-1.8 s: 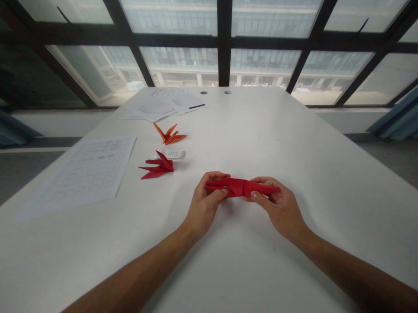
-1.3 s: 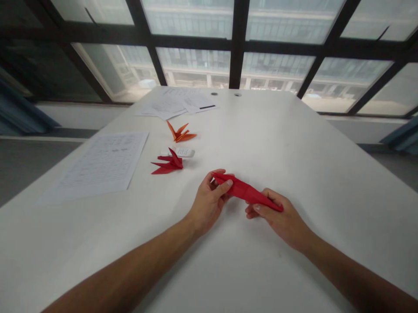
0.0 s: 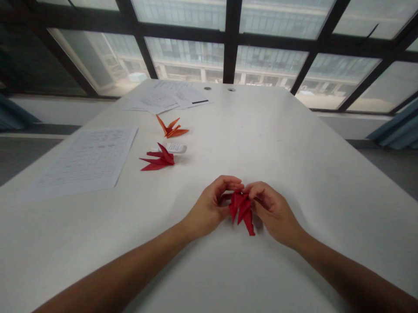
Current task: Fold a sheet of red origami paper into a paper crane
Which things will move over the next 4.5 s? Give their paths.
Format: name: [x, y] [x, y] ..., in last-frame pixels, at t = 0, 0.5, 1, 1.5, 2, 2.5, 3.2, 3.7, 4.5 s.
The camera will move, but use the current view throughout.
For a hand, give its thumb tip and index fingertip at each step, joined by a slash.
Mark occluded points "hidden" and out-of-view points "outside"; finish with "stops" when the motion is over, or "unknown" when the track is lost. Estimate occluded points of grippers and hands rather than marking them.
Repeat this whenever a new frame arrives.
red origami paper crane: [242, 208] [242, 208] [242, 198] [247, 197] [248, 201] [250, 197] [244, 195] stops
left hand: [245, 209]/[241, 187] [243, 211]/[247, 191] [242, 195]/[238, 195] [241, 194]/[237, 197] [243, 202]/[237, 202] [244, 203]/[232, 200] [242, 192]/[240, 186] [240, 190]/[239, 182] [236, 186]/[234, 186]
right hand: [250, 199]/[251, 202] [255, 199]/[252, 203] [247, 199]/[248, 191] [247, 195]/[248, 192] [240, 206]/[242, 194] [244, 203]/[242, 193] [245, 196]/[243, 190] [242, 205]/[243, 188] [249, 199]/[251, 197]

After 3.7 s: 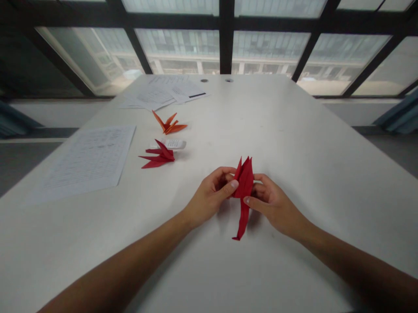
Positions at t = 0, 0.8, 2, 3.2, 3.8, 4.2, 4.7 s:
red origami paper crane: [244, 186] [243, 187] [241, 174] [242, 179] [246, 179] [249, 182] [246, 183]
left hand: [241, 182]/[240, 175] [237, 179]/[235, 179] [242, 187]/[234, 180] [247, 190]/[243, 186] [248, 193]/[235, 183] [249, 194]/[235, 188] [243, 191]/[233, 185]
right hand: [244, 198]/[244, 181] [251, 192]/[253, 190] [245, 204]/[242, 176] [248, 193]/[249, 183] [249, 189]/[243, 189] [261, 180]/[259, 168] [270, 170]/[269, 169]

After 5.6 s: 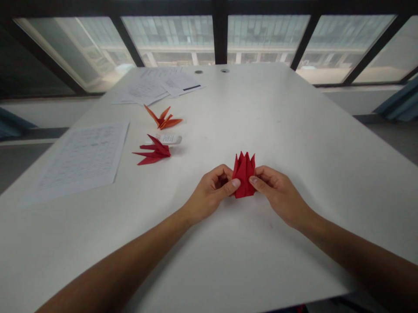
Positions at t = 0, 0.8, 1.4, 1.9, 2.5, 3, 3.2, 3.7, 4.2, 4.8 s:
red origami paper crane: [244, 176] [244, 178] [244, 175] [241, 175] [240, 173] [240, 175] [241, 175] [234, 186] [245, 179] [255, 202]
left hand: [242, 182]/[235, 184] [244, 183]/[234, 183] [246, 188]/[240, 176] [241, 182]/[232, 169] [238, 181]/[233, 169] [238, 182]/[234, 170] [238, 181]/[234, 170] [226, 166]/[225, 158] [227, 169]/[230, 171] [248, 197]/[243, 181]
right hand: [248, 178]/[247, 179] [245, 181]/[248, 179] [241, 192]/[244, 176] [246, 182]/[247, 177] [248, 184]/[249, 175] [247, 181]/[252, 173] [247, 181]/[251, 181] [248, 198]/[245, 201] [248, 187]/[252, 172] [250, 196]/[250, 182]

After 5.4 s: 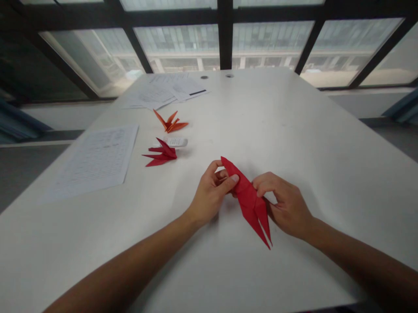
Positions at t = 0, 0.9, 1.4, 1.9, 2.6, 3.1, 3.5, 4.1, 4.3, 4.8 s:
red origami paper crane: [248, 197] [254, 187] [250, 186] [247, 180] [246, 184] [245, 183] [250, 183] [248, 182] [250, 183] [245, 186]
left hand: [241, 176]/[233, 172] [252, 189]/[250, 198] [248, 184]/[244, 195] [246, 184]/[245, 190] [245, 185]/[239, 172] [239, 187]/[246, 173] [244, 192]/[243, 187] [247, 189]/[237, 169] [250, 190]/[237, 164] [246, 187]/[235, 160]
right hand: [255, 195]/[258, 200] [256, 184]/[260, 171] [251, 184]/[252, 181] [253, 183]/[252, 184] [251, 186]/[245, 184] [256, 188]/[246, 177] [249, 193]/[251, 185] [253, 187]/[253, 170] [253, 185]/[249, 173] [255, 189]/[246, 178]

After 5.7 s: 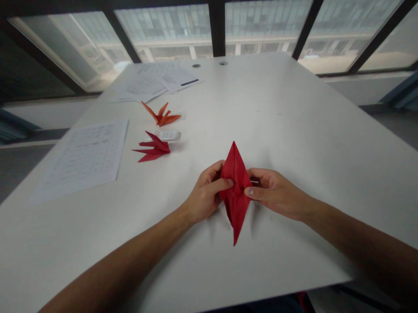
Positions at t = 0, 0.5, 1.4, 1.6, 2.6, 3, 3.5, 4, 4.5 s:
red origami paper crane: [236, 189] [242, 185] [242, 172] [241, 170] [237, 176] [237, 173] [239, 170] [234, 167] [235, 165]
left hand: [238, 183]/[235, 174] [240, 171]/[240, 167] [236, 170]/[233, 172] [232, 167]/[229, 171] [229, 170]/[238, 167] [235, 182]/[234, 172] [228, 177]/[232, 169] [217, 163]/[216, 165] [212, 162]/[210, 163]
right hand: [244, 193]/[237, 185] [257, 185]/[251, 189] [249, 187]/[242, 189] [247, 188]/[243, 192] [246, 184]/[240, 177] [244, 187]/[241, 181] [254, 176]/[246, 179] [257, 174]/[252, 178] [259, 174]/[251, 173]

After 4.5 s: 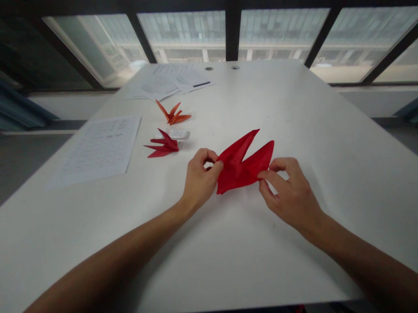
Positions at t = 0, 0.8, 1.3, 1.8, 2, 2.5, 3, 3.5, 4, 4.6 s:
red origami paper crane: [242, 168] [242, 172] [243, 174] [252, 171] [253, 167] [257, 164] [255, 164] [255, 159] [252, 164] [249, 161]
left hand: [220, 163]/[217, 164] [234, 174]/[231, 166] [247, 184]/[242, 164] [245, 174]/[240, 175] [237, 167]/[232, 171] [235, 170]/[228, 162] [243, 181]/[239, 155] [237, 171]/[236, 160] [249, 174]/[238, 157] [253, 184]/[236, 143]
right hand: [266, 179]/[257, 177] [260, 195]/[257, 170] [252, 179]/[250, 174] [260, 171]/[261, 172] [263, 167]/[266, 164] [271, 158]/[275, 149] [268, 160]/[266, 159] [270, 163]/[273, 164] [261, 174]/[259, 164] [255, 186]/[258, 163]

